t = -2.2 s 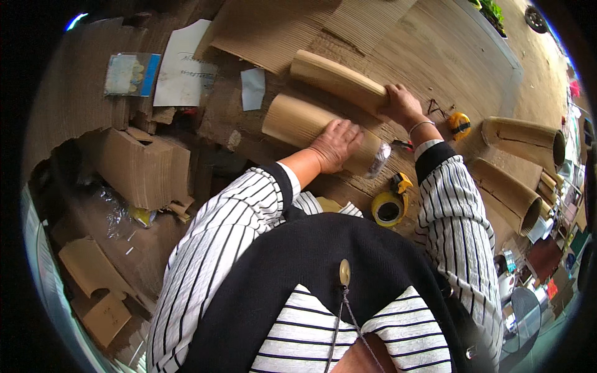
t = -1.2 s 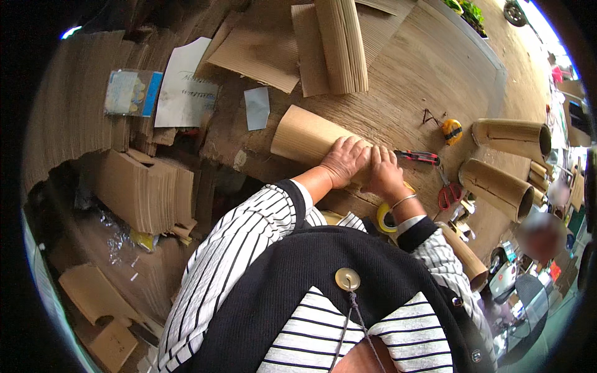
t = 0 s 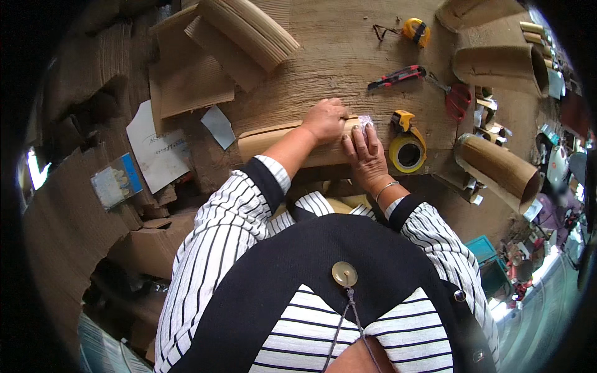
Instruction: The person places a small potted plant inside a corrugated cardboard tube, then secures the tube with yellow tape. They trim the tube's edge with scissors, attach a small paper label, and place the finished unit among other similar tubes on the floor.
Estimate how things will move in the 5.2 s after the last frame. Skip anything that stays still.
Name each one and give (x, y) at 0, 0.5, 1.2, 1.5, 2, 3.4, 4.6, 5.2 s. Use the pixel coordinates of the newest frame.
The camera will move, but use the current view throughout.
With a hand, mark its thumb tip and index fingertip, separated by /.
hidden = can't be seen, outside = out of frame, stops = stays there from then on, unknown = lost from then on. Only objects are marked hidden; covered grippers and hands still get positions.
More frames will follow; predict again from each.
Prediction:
corrugated cardboard tube with potted plant: (303, 145) (312, 160) (307, 162) (305, 162) (307, 159) (310, 148) (298, 103) (307, 161)
yellow tape dispenser: (407, 145) (414, 145) (400, 165) (370, 166) (366, 160) (383, 239) (372, 163) (366, 184)
left hand: (343, 123)/(345, 117) (339, 163)/(348, 144) (343, 162)/(352, 143) (346, 158)/(352, 146) (348, 160)/(353, 150) (343, 161)/(345, 115) (326, 110)/(324, 64) (327, 151)/(335, 127)
right hand: (354, 155)/(345, 138) (396, 158)/(401, 142) (405, 164)/(413, 135) (371, 161)/(386, 130) (358, 156)/(379, 129) (369, 242)/(382, 214) (365, 182)/(373, 152) (366, 202)/(371, 173)

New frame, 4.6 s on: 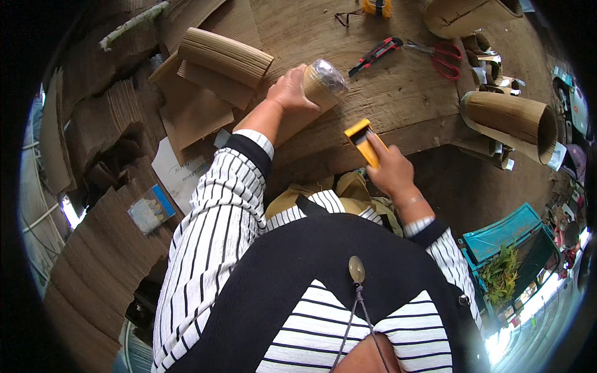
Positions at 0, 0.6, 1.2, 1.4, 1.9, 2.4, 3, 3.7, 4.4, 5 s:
corrugated cardboard tube with potted plant: (291, 106) (314, 158) (295, 138) (294, 127) (260, 110) (269, 103) (300, 134) (288, 117) (279, 103) (284, 99)
yellow tape dispenser: (366, 145) (370, 168) (380, 179) (357, 147) (315, 110) (317, 102) (338, 131) (341, 124) (351, 137) (368, 144)
left hand: (318, 106)/(305, 64) (329, 145)/(335, 120) (328, 134)/(311, 90) (316, 123)/(306, 80) (296, 96)/(278, 63) (293, 92)/(280, 57) (321, 134)/(312, 92) (301, 101)/(295, 73) (300, 96)/(283, 55) (303, 93)/(290, 55)
right hand: (372, 166)/(371, 134) (379, 186)/(376, 156) (388, 197)/(384, 165) (371, 166)/(363, 138) (331, 135)/(323, 100) (329, 119)/(323, 92) (349, 156)/(349, 125) (354, 147)/(351, 119) (359, 157)/(355, 125) (372, 152)/(378, 125)

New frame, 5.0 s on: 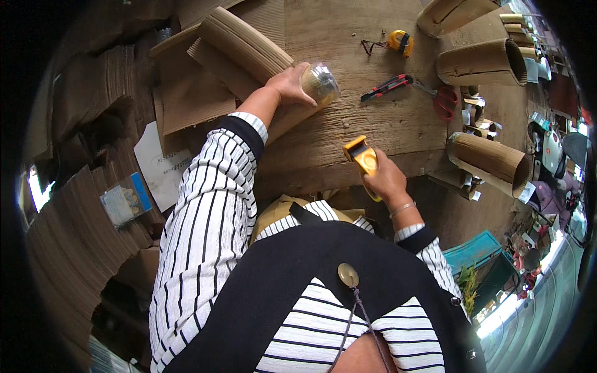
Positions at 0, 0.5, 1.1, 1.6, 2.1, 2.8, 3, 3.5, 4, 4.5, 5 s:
corrugated cardboard tube with potted plant: (291, 107) (315, 151) (314, 149) (316, 134) (332, 122) (321, 153) (316, 166) (312, 171) (313, 165) (327, 161) (322, 152)
yellow tape dispenser: (365, 164) (413, 166) (395, 162) (391, 147) (381, 186) (353, 204) (400, 197) (394, 179) (387, 175) (385, 229) (355, 201)
left hand: (312, 105)/(306, 65) (341, 172)/(351, 132) (339, 175)/(351, 137) (344, 151)/(348, 113) (362, 139)/(373, 105) (358, 174)/(359, 131) (343, 193)/(348, 152) (339, 197)/(346, 158) (343, 189)/(361, 155) (360, 166)/(356, 133) (363, 150)/(359, 121)
right hand: (368, 172)/(376, 148) (417, 172)/(419, 148) (409, 172)/(399, 159) (398, 152)/(394, 129) (386, 186)/(387, 168) (364, 210)/(355, 193) (405, 204)/(399, 181) (401, 183)/(389, 170) (391, 178)/(385, 157) (390, 231)/(388, 210) (354, 197)/(347, 180)

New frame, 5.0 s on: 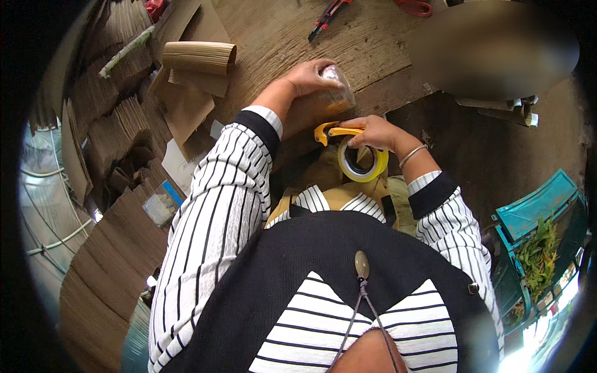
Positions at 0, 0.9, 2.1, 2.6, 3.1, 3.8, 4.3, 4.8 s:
corrugated cardboard tube with potted plant: (300, 108) (288, 92) (335, 90) (327, 135) (324, 141) (343, 132) (325, 145) (299, 142)
yellow tape dispenser: (354, 150) (388, 180) (434, 121) (405, 97) (391, 113) (391, 114) (364, 109) (373, 138)
left hand: (340, 89)/(334, 64) (299, 94)/(287, 64) (306, 63)/(312, 46) (297, 134)/(305, 103) (301, 88)/(328, 85) (315, 151)/(315, 147) (297, 188)/(293, 145) (278, 174)/(273, 160)
right hand: (347, 144)/(341, 129) (388, 183)/(389, 159) (436, 134)/(462, 99) (417, 111)/(433, 66) (402, 142)/(410, 82) (407, 117)/(371, 86) (369, 107)/(334, 85) (390, 138)/(357, 114)

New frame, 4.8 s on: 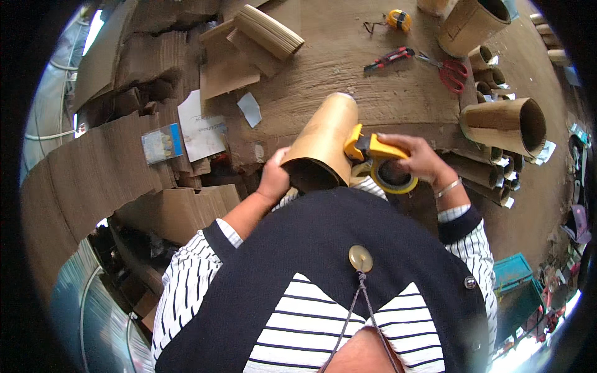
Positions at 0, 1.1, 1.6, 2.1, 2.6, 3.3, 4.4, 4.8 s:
corrugated cardboard tube with potted plant: (324, 143) (293, 147) (277, 146) (273, 147) (269, 142) (251, 108) (295, 101) (286, 95)
yellow tape dispenser: (385, 160) (307, 129) (301, 149) (284, 146) (297, 139) (394, 130) (405, 104) (405, 104)
left hand: (297, 161)/(296, 148) (267, 168)/(265, 145) (259, 173)/(258, 162) (257, 172)/(257, 153) (254, 163)/(255, 144) (231, 102)/(241, 98) (268, 100)/(265, 101) (288, 86)/(297, 56)
right hand: (397, 164)/(380, 139) (324, 123)/(301, 108) (332, 145)/(312, 126) (322, 139)/(298, 124) (337, 132)/(319, 123) (413, 133)/(421, 125) (443, 82)/(444, 78) (438, 83)/(447, 75)

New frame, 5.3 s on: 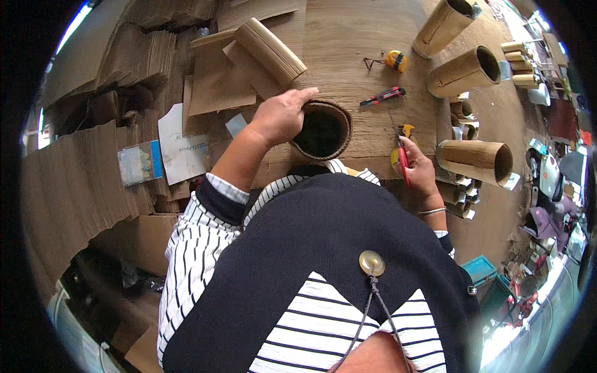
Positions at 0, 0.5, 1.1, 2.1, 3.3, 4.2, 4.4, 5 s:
corrugated cardboard tube with potted plant: (321, 131) (335, 147) (348, 149) (338, 152) (325, 138) (317, 129) (320, 134) (314, 130)
red-handled scissors: (402, 154) (372, 179) (386, 178) (385, 166) (371, 139) (371, 130) stops
left hand: (301, 107)/(315, 95) (314, 128)/(326, 115) (325, 137)/(340, 120) (337, 129)/(349, 123) (319, 111)/(319, 106) (315, 99)/(315, 95) (316, 106)/(317, 101) (308, 102)/(310, 97)
right hand: (397, 160)/(400, 140) (371, 185)/(388, 158) (394, 175)/(398, 163) (387, 163)/(396, 154) (381, 132)/(383, 130) (374, 124)/(377, 119) stops

